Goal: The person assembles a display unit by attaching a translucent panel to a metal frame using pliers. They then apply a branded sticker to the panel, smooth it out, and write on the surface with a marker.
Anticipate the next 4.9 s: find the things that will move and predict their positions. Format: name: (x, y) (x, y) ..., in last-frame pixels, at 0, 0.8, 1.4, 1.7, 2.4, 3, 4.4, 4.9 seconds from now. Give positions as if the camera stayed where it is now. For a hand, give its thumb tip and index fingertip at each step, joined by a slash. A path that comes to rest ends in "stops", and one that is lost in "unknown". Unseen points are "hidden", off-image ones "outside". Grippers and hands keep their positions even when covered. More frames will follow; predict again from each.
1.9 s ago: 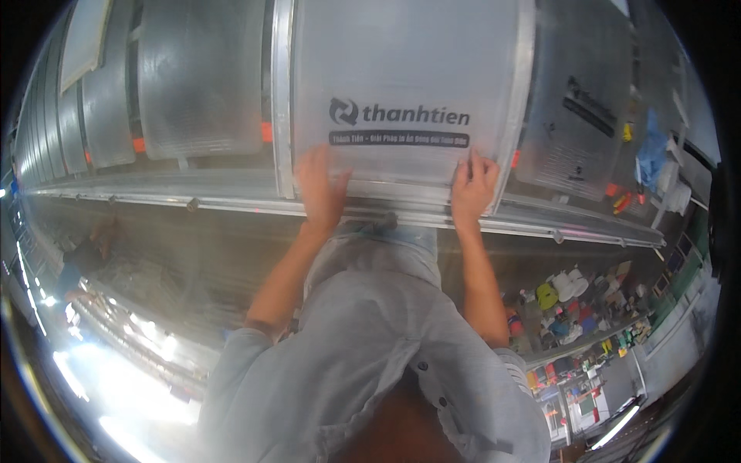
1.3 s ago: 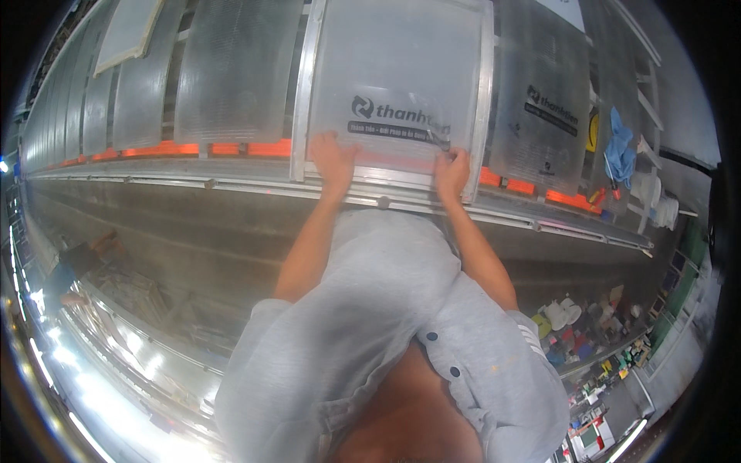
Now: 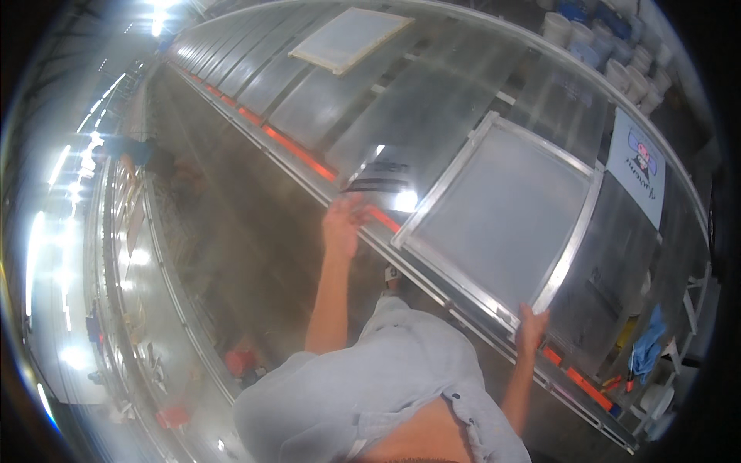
clear film with black thanhtien logo: (380, 182) (241, 176) (416, 197) (471, 228) (483, 250) (482, 256) (481, 260) (483, 262)
aluminium frame with translucent mesh screen: (507, 218) (363, 131) (368, 141) stops
left hand: (345, 203)/(348, 196) (224, 205)/(222, 199) (399, 218)/(401, 208) (456, 248)/(453, 238) (452, 244)/(455, 245) (435, 241)/(436, 234) (432, 237)/(431, 236) (433, 240)/(431, 239)
right hand: (523, 306)/(540, 303) (380, 196)/(398, 201) (459, 239)/(441, 235) (500, 275)/(491, 269) (511, 288)/(508, 286) (513, 298)/(511, 299) (518, 308)/(518, 310) (519, 310)/(520, 311)

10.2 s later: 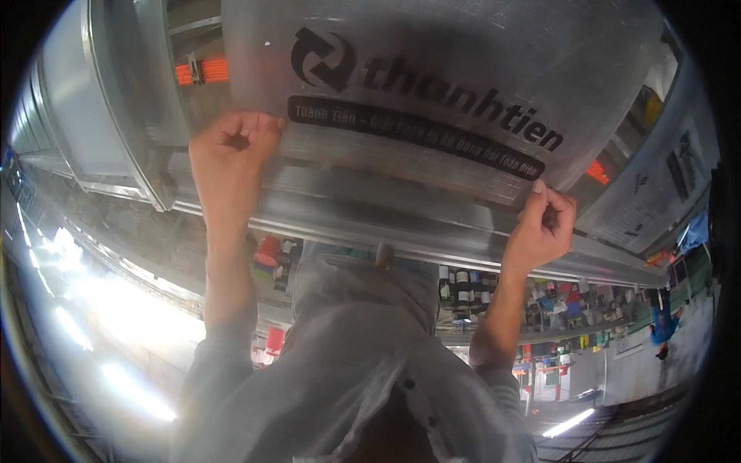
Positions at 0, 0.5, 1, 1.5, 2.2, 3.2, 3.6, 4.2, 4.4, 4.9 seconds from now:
left hand: (276, 123)/(272, 127) (275, 128)/(273, 129) (275, 127)/(273, 127) (282, 127)/(278, 132) (281, 129)/(279, 131) (283, 130)/(278, 134) (272, 129)/(275, 124) (273, 115)/(267, 111) (274, 109)/(268, 104) (282, 101)/(277, 100)
right hand: (536, 185)/(539, 189) (534, 186)/(537, 191) (533, 186)/(537, 190) (537, 190)/(539, 193) (537, 187)/(539, 190) (539, 189)/(540, 192) (536, 185)/(539, 189) (535, 175)/(539, 183) (536, 171)/(539, 179) (537, 163)/(539, 172)

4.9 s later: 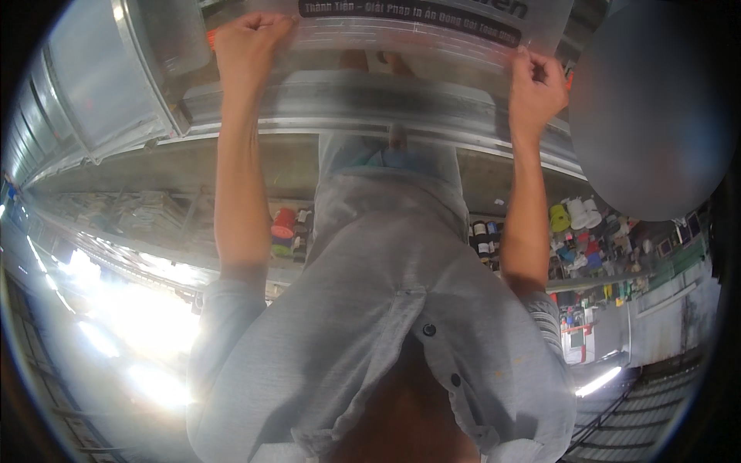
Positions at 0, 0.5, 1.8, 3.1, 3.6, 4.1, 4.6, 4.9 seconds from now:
clear film with black thanhtien logo: (417, 3) (418, 3) outside outside outside outside outside outside
left hand: (289, 20)/(284, 24) (292, 14)/(289, 18) (291, 41)/(288, 41) (288, 39)/(281, 44) (293, 40)/(285, 47) (286, 30)/(276, 38) (287, 26)/(277, 33) (286, 24)/(278, 32)
right hand: (522, 49)/(526, 59) (520, 46)/(526, 55) (531, 75)/(533, 80) (524, 72)/(529, 76) (529, 76)/(532, 79) (525, 62)/(531, 69) (524, 58)/(530, 65) (523, 57)/(528, 63)

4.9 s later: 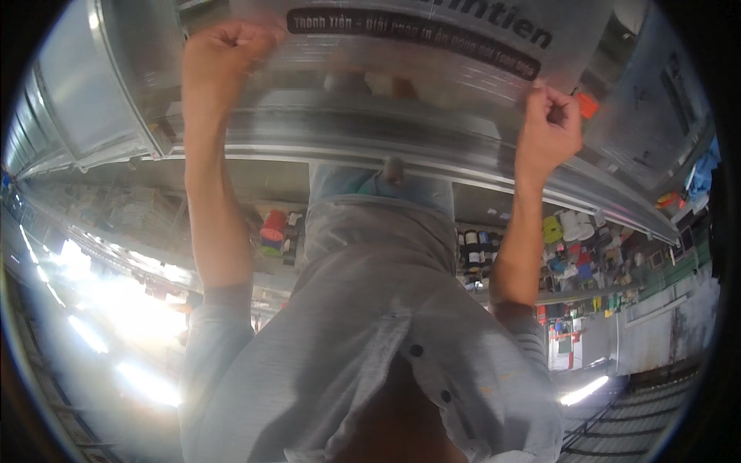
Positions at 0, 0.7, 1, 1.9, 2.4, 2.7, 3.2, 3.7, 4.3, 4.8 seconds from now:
clear film with black thanhtien logo: (426, 8) (425, 7) outside stops
aluminium frame with translucent mesh screen: (81, 75) (81, 75) (81, 75) (81, 75) (62, 73) (56, 87) hidden outside outside outside
left hand: (277, 35)/(268, 43) (388, 121)/(387, 81) (399, 121)/(378, 67) (271, 120)/(259, 95) (152, 171)/(147, 160) (93, 205)/(91, 202) (152, 70)/(134, 76) (254, 29)/(226, 24) (263, 34)/(260, 18) (261, 41)/(265, 21)
right hand: (536, 85)/(541, 92) (540, 75)/(546, 70) (539, 72)/(544, 66) (534, 49)/(531, 45) (144, 57)/(170, 47) (154, 72)/(176, 41) (517, 18)/(539, 3) (556, 84)/(570, 83) (552, 76)/(560, 73) (549, 77)/(558, 70)

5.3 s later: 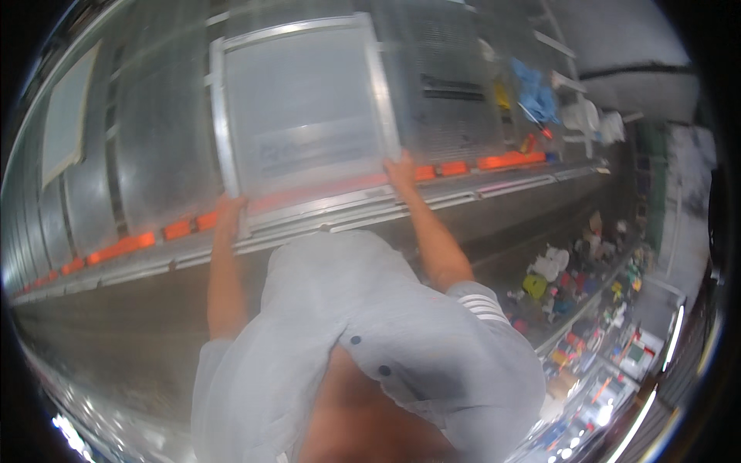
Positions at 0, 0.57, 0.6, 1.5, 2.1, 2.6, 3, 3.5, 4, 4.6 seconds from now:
aluminium frame with translucent mesh screen: (303, 116) (312, 107) (314, 108) (314, 155) (314, 155) hidden hidden hidden hidden hidden
left hand: (246, 198)/(244, 194) (236, 193)/(219, 191) (237, 196)/(218, 195) (394, 304)/(392, 304) (448, 329)/(447, 325) (469, 290)/(468, 285) (463, 320)/(461, 315) (460, 328)/(459, 321) (459, 328)/(459, 321) (492, 335)/(490, 330)
right hand: (384, 159)/(396, 153) (384, 159)/(396, 145) (384, 162)/(395, 147) (390, 154)/(392, 144) (389, 281)/(387, 268) (373, 340)/(369, 332) (378, 359)/(373, 356) (374, 353)/(370, 349) (388, 360)/(388, 355) (382, 366)/(382, 363)

